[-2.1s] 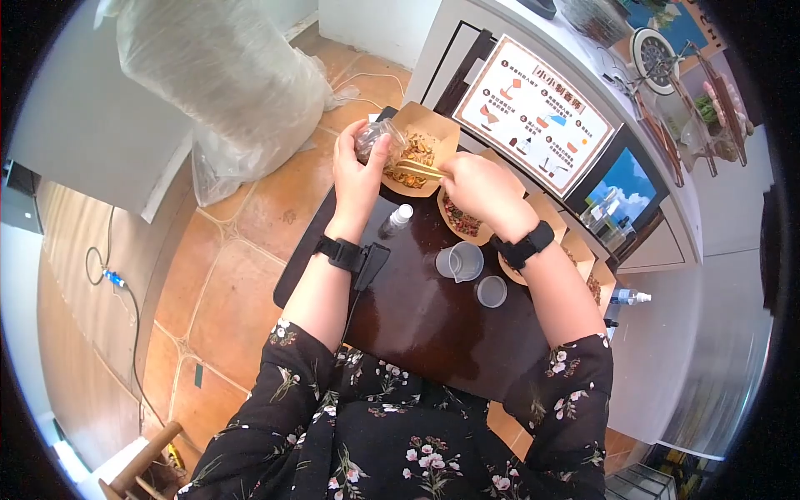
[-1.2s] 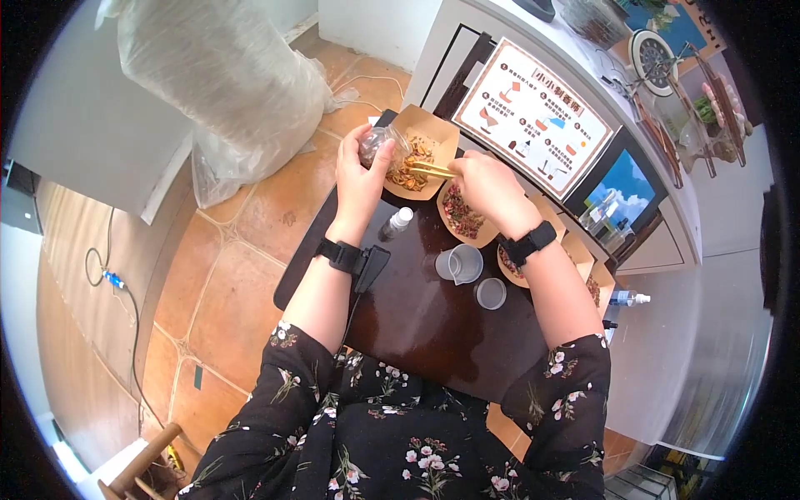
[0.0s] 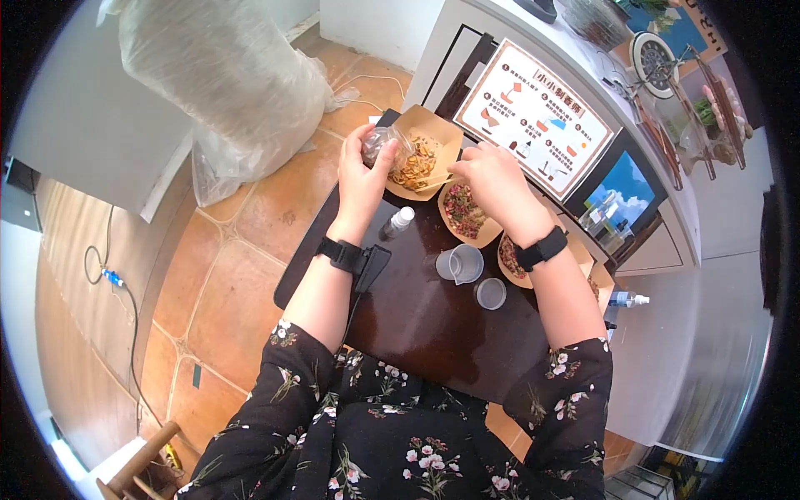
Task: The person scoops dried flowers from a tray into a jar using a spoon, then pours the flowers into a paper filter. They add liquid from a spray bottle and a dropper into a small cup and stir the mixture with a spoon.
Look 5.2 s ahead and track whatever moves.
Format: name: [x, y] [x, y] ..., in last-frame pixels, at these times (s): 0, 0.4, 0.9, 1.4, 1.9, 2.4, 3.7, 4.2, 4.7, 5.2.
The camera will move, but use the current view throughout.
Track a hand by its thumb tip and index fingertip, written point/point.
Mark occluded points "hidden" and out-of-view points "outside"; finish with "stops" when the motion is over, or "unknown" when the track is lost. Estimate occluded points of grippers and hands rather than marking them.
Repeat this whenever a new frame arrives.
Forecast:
small glass jar: [385, 147] [385, 147] [386, 148] [385, 148] [379, 147] [379, 145] hidden [384, 145] [379, 136] [493, 176]
bamboo tongs: [440, 182] [436, 174] [439, 160] [440, 163] [446, 144] [428, 149] [444, 149] [439, 146] [643, 303] [610, 339]
right hand: [469, 174]/[458, 172] [463, 172]/[451, 169] [469, 165]/[459, 163] [473, 170]/[466, 166] [475, 158]/[470, 149] [454, 155]/[449, 153] [471, 158]/[465, 156] [460, 165]/[456, 148] [612, 319]/[614, 306] [599, 342]/[599, 340]

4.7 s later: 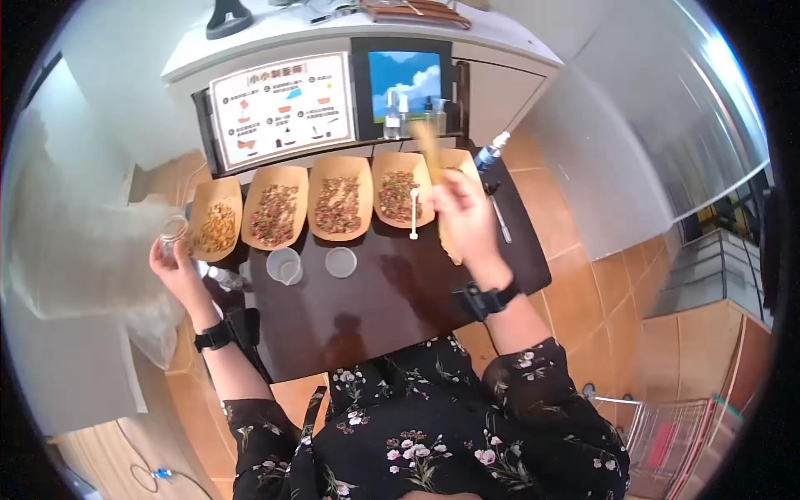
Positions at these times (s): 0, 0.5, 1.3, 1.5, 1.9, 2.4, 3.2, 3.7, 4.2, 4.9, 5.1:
small glass jar: [172, 237] [195, 213] [397, 254] [401, 262] [394, 262] stops
bamboo tongs: [430, 152] [508, 194] [505, 209] stops
spray bottle with blue label: [486, 156] [486, 156] [486, 156] [486, 156] [484, 157] [473, 215] [431, 265] [440, 261] [427, 261] stops
white spray nozzle with tube: [501, 140] [501, 140] [501, 140] [501, 140] [497, 139] [479, 174] [428, 239] [401, 235] [328, 256] [325, 263] [322, 264]
left hand: [177, 242]/[159, 239] [206, 223]/[174, 217] [413, 270]/[389, 237] [414, 277]/[398, 246] [408, 276]/[390, 248] [423, 238]/[400, 206] [407, 231]/[402, 211] [401, 233]/[387, 217] [329, 250]/[316, 245] [328, 259]/[314, 258] [325, 259]/[312, 258]
right hand: [433, 191]/[431, 177] [506, 205]/[507, 203] [503, 202]/[508, 195] [511, 179]/[514, 171] [481, 153]/[484, 139] [469, 205]/[468, 160] [425, 260]/[442, 200] [426, 264]/[427, 232] [423, 271]/[421, 244] stops

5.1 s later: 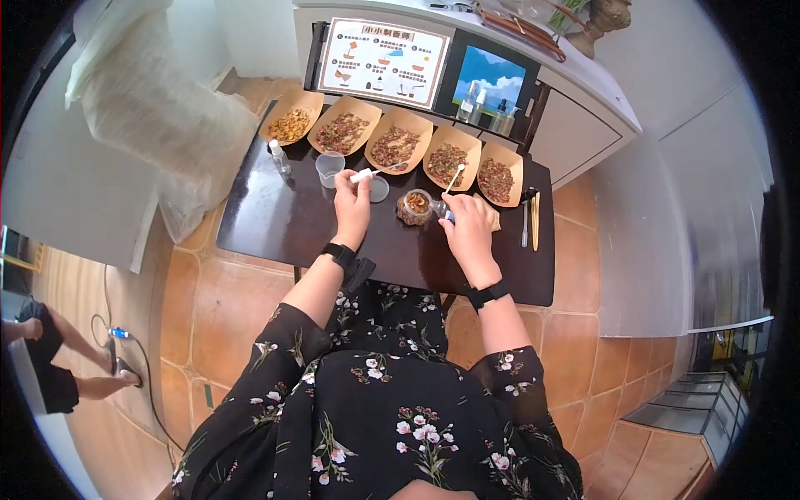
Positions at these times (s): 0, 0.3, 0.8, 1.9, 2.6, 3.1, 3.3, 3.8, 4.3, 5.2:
spray bottle with blue label: [444, 211] [443, 210] [442, 209] [463, 196] [469, 193] [443, 197] [443, 198] [458, 195] [450, 211] [552, 165]
white spray nozzle with tube: [361, 176] [363, 176] [364, 178] [370, 167] [386, 162] [420, 178] [420, 175] [447, 168] [431, 191] [580, 155]
left hand: [366, 177]/[356, 173] [368, 178]/[357, 174] [369, 178]/[358, 175] [373, 167]/[367, 162] [392, 161]/[386, 158] [424, 182]/[416, 176] [428, 182]/[419, 171] [413, 166]/[409, 151] [434, 202]/[437, 188] [398, 164]/[407, 156]
right hand: [444, 222]/[446, 197] [443, 221]/[445, 197] [443, 220]/[445, 195] [455, 204]/[465, 180] [463, 201]/[475, 177] [438, 205]/[447, 176] [437, 204]/[448, 176] [443, 199]/[461, 175] [440, 217]/[449, 188] [559, 164]/[570, 156]

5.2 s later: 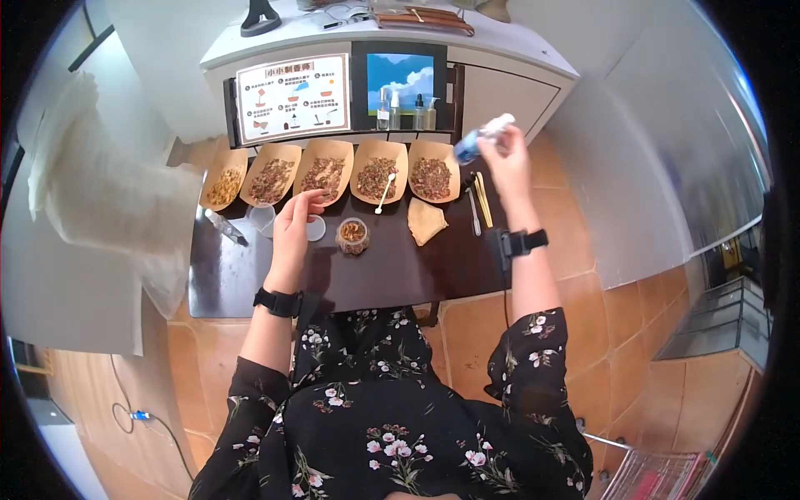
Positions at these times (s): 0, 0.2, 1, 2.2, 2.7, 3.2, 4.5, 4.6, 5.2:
small glass jar: [352, 236] [352, 236] [352, 236] [349, 237] [354, 234] [335, 242] [342, 235] [343, 231] [338, 224]
white spray nozzle with tube: [499, 124] [499, 135] [481, 136] stops
round translucent jar lid: [315, 229] [315, 229] [315, 229] [370, 205] [360, 229] [345, 238] [353, 227] [352, 226] [348, 218]
left hand: [311, 200]/[320, 189] [306, 208]/[312, 197] [314, 217]/[312, 204] [359, 236]/[327, 196] [361, 251]/[348, 217] [346, 257]/[343, 217] [346, 254]/[344, 211] [347, 252]/[343, 209] [343, 241]/[333, 204]
right hand: [475, 142]/[488, 128] [487, 144]/[500, 134] [470, 151]/[484, 131] [359, 224]/[359, 194] [356, 244]/[349, 214] [355, 251]/[334, 229] [346, 241]/[345, 222] [346, 228]/[361, 218] [343, 239]/[339, 204]

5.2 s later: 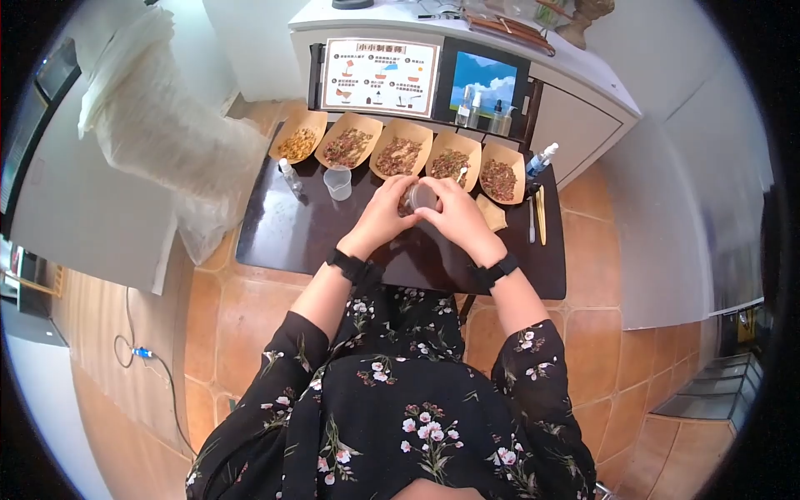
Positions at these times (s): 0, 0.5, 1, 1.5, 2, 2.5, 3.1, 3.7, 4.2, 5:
small glass jar: [416, 200] [435, 205] [430, 220] [425, 222] [431, 215] [435, 214] [431, 219] [435, 223] [431, 224] [438, 218]
round translucent jar lid: [422, 197] [442, 200] [435, 214] [431, 215] [435, 209] [438, 209] stops
left hand: [417, 217]/[416, 180] [406, 202]/[397, 179] [387, 186]/[383, 192] stops
right hand: [419, 214]/[423, 181] [430, 210]/[442, 186] [427, 226]/[435, 199] [427, 231]/[426, 201] [437, 226]/[429, 199] [432, 224]/[428, 197] [438, 224]/[434, 198] [442, 225]/[433, 199] [436, 228]/[431, 199] [434, 231]/[429, 202]

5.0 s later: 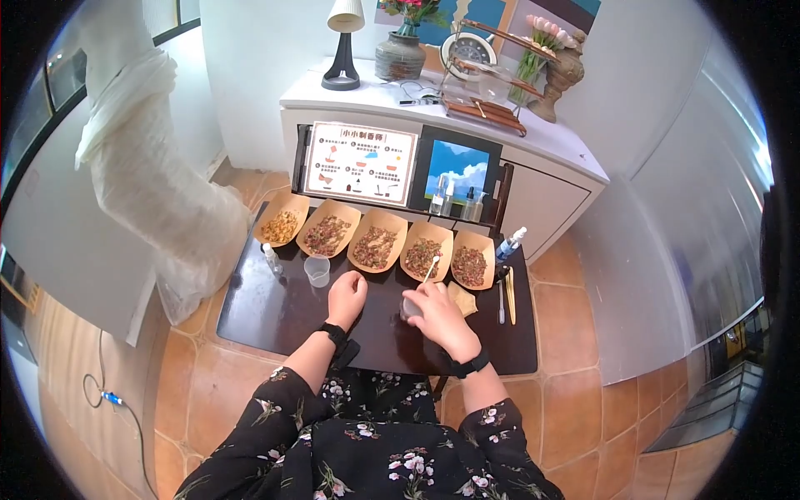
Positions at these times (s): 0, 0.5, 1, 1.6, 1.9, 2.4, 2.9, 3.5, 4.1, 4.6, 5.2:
small glass jar: [411, 309] [403, 319] [400, 313] [395, 319] [405, 314] [406, 314] [401, 306] [404, 313] [403, 316] stops

